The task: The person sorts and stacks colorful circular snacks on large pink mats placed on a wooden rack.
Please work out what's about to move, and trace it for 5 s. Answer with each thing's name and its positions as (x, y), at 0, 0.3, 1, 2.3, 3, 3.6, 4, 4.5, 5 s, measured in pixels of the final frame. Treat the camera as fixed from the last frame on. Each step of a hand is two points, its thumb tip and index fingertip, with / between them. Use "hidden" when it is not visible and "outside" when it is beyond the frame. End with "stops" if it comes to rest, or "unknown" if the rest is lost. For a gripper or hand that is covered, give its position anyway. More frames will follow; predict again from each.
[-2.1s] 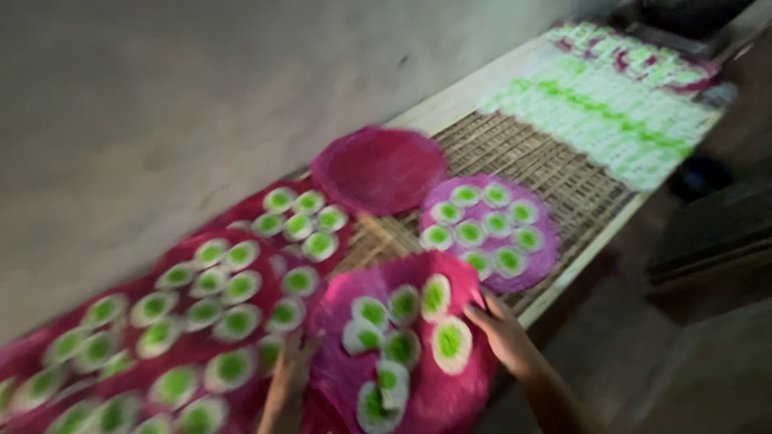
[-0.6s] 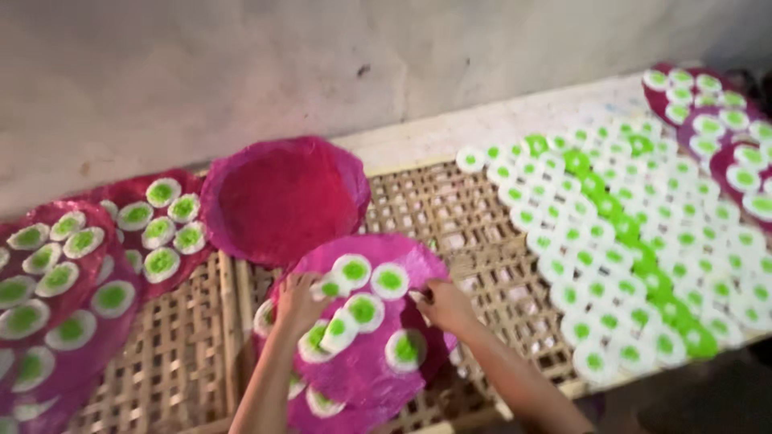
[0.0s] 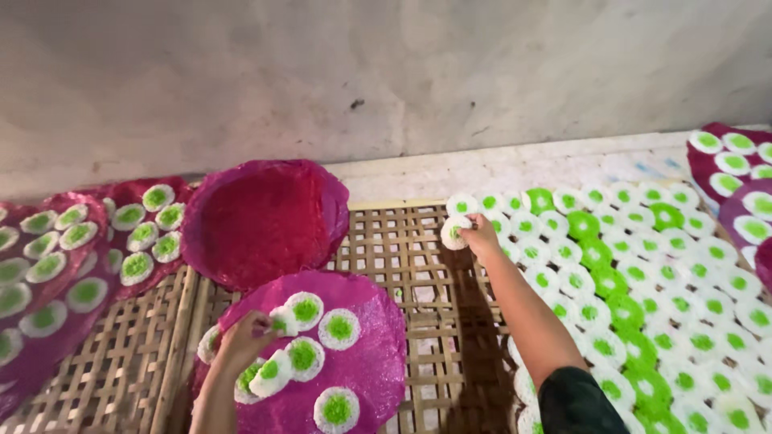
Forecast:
white snack with green center: (281, 322) (275, 332) (419, 278) (465, 246) stops
white snack with green center: (304, 310) (304, 310) (304, 310) (304, 310) (304, 310) (296, 301) (425, 299) (481, 304) (461, 297)
white snack with green center: (339, 328) (339, 328) (339, 328) (355, 320) (468, 280) (469, 272) stops
white snack with green center: (270, 373) (270, 373) (270, 373) (270, 373) (270, 373) (270, 373) (270, 373) (270, 373) (258, 347)
left hand: (278, 333)/(269, 324) (269, 337)/(258, 328) (413, 273)/(412, 262) (351, 330)/(350, 315) (455, 284)/(454, 272) (293, 306)/(279, 297) (428, 309)/(410, 284) (469, 302)/(464, 289) (263, 340)/(237, 318)
right hand: (460, 229)/(467, 215) (459, 229)/(462, 212) (427, 275)/(424, 267) (444, 265)/(445, 257) (478, 279)/(477, 261) (423, 298)/(423, 278) (440, 299)/(430, 291) (490, 307)/(490, 290) (448, 309)/(448, 291)

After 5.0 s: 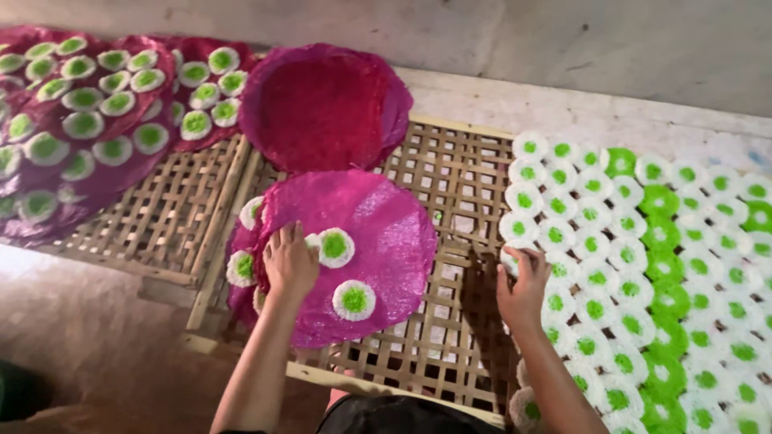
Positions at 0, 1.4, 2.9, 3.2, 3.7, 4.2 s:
white snack with green center: (516, 259) (531, 267) stops
white snack with green center: (334, 247) (334, 247) (394, 286) (491, 344) (522, 330) (520, 331)
white snack with green center: (308, 248) (523, 296) (530, 303) stops
white snack with green center: (353, 299) (353, 299) (353, 299) (353, 299) (370, 311) (484, 376)
left hand: (314, 244)/(294, 217) (492, 291)/(489, 276) (395, 302)/(394, 285) (462, 352)/(462, 331) (370, 311)/(358, 290) (396, 324)/(386, 307)
right hand: (502, 266)/(508, 250) (533, 302)/(542, 287) (488, 310)/(480, 300) (501, 349)/(499, 332) (542, 341)/(553, 321) (497, 380)/(496, 370)

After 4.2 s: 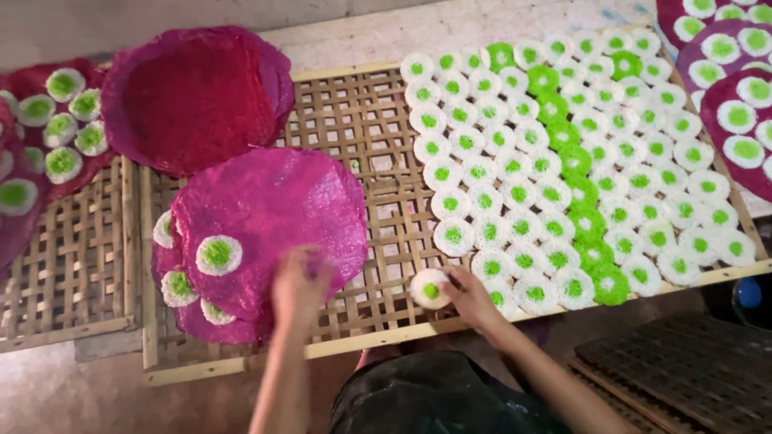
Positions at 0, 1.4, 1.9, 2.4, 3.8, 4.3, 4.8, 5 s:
round pink mat: (269, 231) (269, 231) (295, 243) (584, 184) (510, 100) stops
white snack with green center: (218, 254) (444, 312) (460, 308) stops
white snack with green center: (431, 288) (456, 276) stops
white snack with green center: hidden hidden hidden (322, 207) (374, 70) (347, 49) (363, 53) (363, 53)
white snack with green center: hidden hidden (232, 187) (232, 187) (232, 187) (232, 187) (235, 162) (320, 142)
left hand: (329, 271)/(316, 260) (345, 288)/(333, 255) (336, 287)/(336, 278) (351, 273)/(342, 256) (374, 82)/(369, 75) (276, 113)/(275, 94) (230, 158)/(220, 154) (303, 121)/(297, 114)
right hand: (438, 284)/(435, 277) (450, 319)/(447, 300) (405, 288)/(392, 274) (653, 192)/(669, 170) (387, 74)/(390, 64) (345, 69)/(346, 51) (277, 136)/(276, 137) (318, 121)/(312, 124)

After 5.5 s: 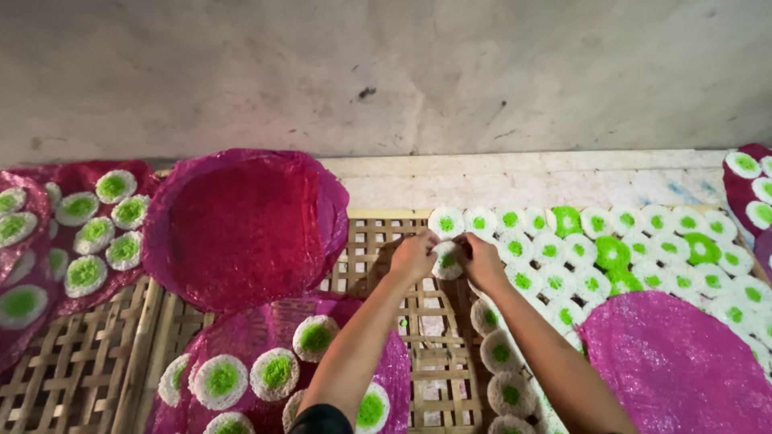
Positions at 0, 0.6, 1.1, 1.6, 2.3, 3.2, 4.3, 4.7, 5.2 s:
white snack with green center: (448, 259) (453, 237) (446, 245) stops
white snack with green center: (315, 338) (315, 338) (412, 304) (453, 286) (449, 267) stops
white snack with green center: (368, 407) (368, 407) (368, 407) (368, 407) (399, 376) (447, 308) (451, 300) stops
white snack with green center: (296, 410) (296, 410) (296, 410) (296, 410) (296, 410) (296, 410) (452, 350) (459, 338) (454, 329)
left hand: (434, 255)/(435, 242) (315, 323)/(297, 292) (402, 300)/(397, 287) (439, 283)/(439, 271) (395, 395)/(391, 383) (340, 338)/(337, 323) (440, 362)/(437, 339) (439, 349)/(440, 333) outside/(332, 415)
right hand: (458, 254)/(458, 242) (455, 257)/(460, 238) (421, 298)/(415, 291) (463, 281)/(459, 270) (421, 374)/(417, 366) (447, 318)/(449, 294) (460, 352)/(453, 338) (469, 340)/(467, 324) (420, 422)/(416, 403)

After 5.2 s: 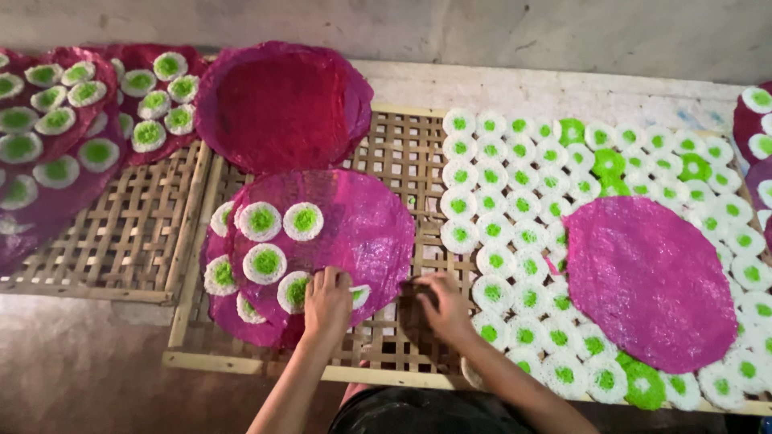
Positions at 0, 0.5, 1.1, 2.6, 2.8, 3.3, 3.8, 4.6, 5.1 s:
white snack with green center: (355, 295) (449, 281) (458, 266) stops
white snack with green center: (296, 292) (296, 292) (296, 292) (459, 311) (454, 312) (445, 306) stops
white snack with green center: (303, 221) (303, 221) (303, 221) (303, 221) (303, 221) (306, 232) (427, 347) (422, 338) (442, 337)
white snack with green center: (264, 263) (264, 263) (264, 263) (264, 263) (264, 263) (264, 263) (264, 263) (243, 271) (363, 347)
left hand: (345, 291)/(345, 277) (441, 280)/(441, 264) (335, 273)/(326, 251) (428, 296)/(425, 280) (317, 248)/(303, 232) (311, 244)/(307, 233) (416, 350)/(420, 326) (244, 273)/(228, 256) (359, 360)/(358, 334)
right hand: (419, 295)/(417, 281) (459, 283)/(454, 271) (469, 277)/(469, 254) (470, 304)/(469, 283) (469, 306)/(471, 283) (380, 308)/(381, 294) (440, 351)/(442, 339) (400, 334)/(403, 314) (392, 339)/(374, 334)

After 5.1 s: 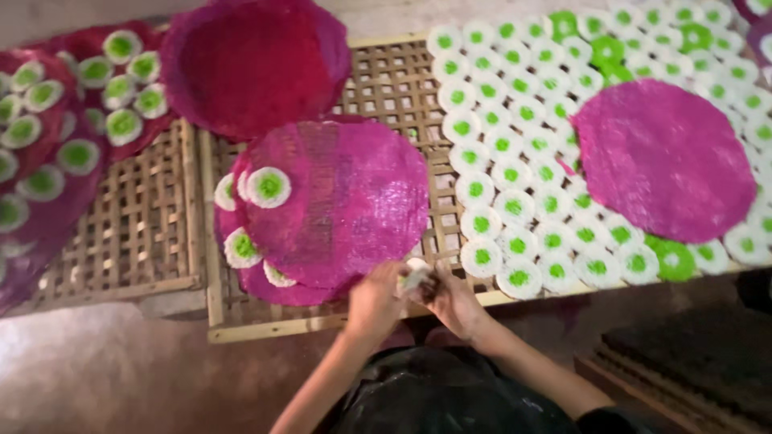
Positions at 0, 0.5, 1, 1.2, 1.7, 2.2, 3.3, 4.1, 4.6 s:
round pink mat with faded print: (334, 203) (334, 203) (334, 203) (334, 203) (349, 211) (352, 198) (394, 186) (687, 174) (628, 157)
white snack with green center: (416, 280) (481, 294) (483, 285) (484, 295) (484, 295) (484, 295) (484, 295) (484, 295) hidden
white snack with green center: (268, 187) (268, 187) (268, 187) (268, 187) (364, 159) (420, 75) (427, 56) stops
left hand: (414, 293)/(408, 269) (476, 293)/(476, 271) (297, 201)/(266, 202) (275, 203)/(256, 211) (350, 152)/(364, 153) (305, 193)/(289, 177) (323, 220)/(308, 204) (337, 246)/(313, 232) (267, 228)/(248, 207)
right hand: (437, 270)/(417, 270) (497, 300)/(495, 274) (493, 260)/(493, 236) (472, 255)/(468, 235) (384, 161)/(375, 161) (422, 63)/(424, 48) (447, 121)/(444, 105) (660, 142)/(688, 130) (341, 164)/(344, 149)

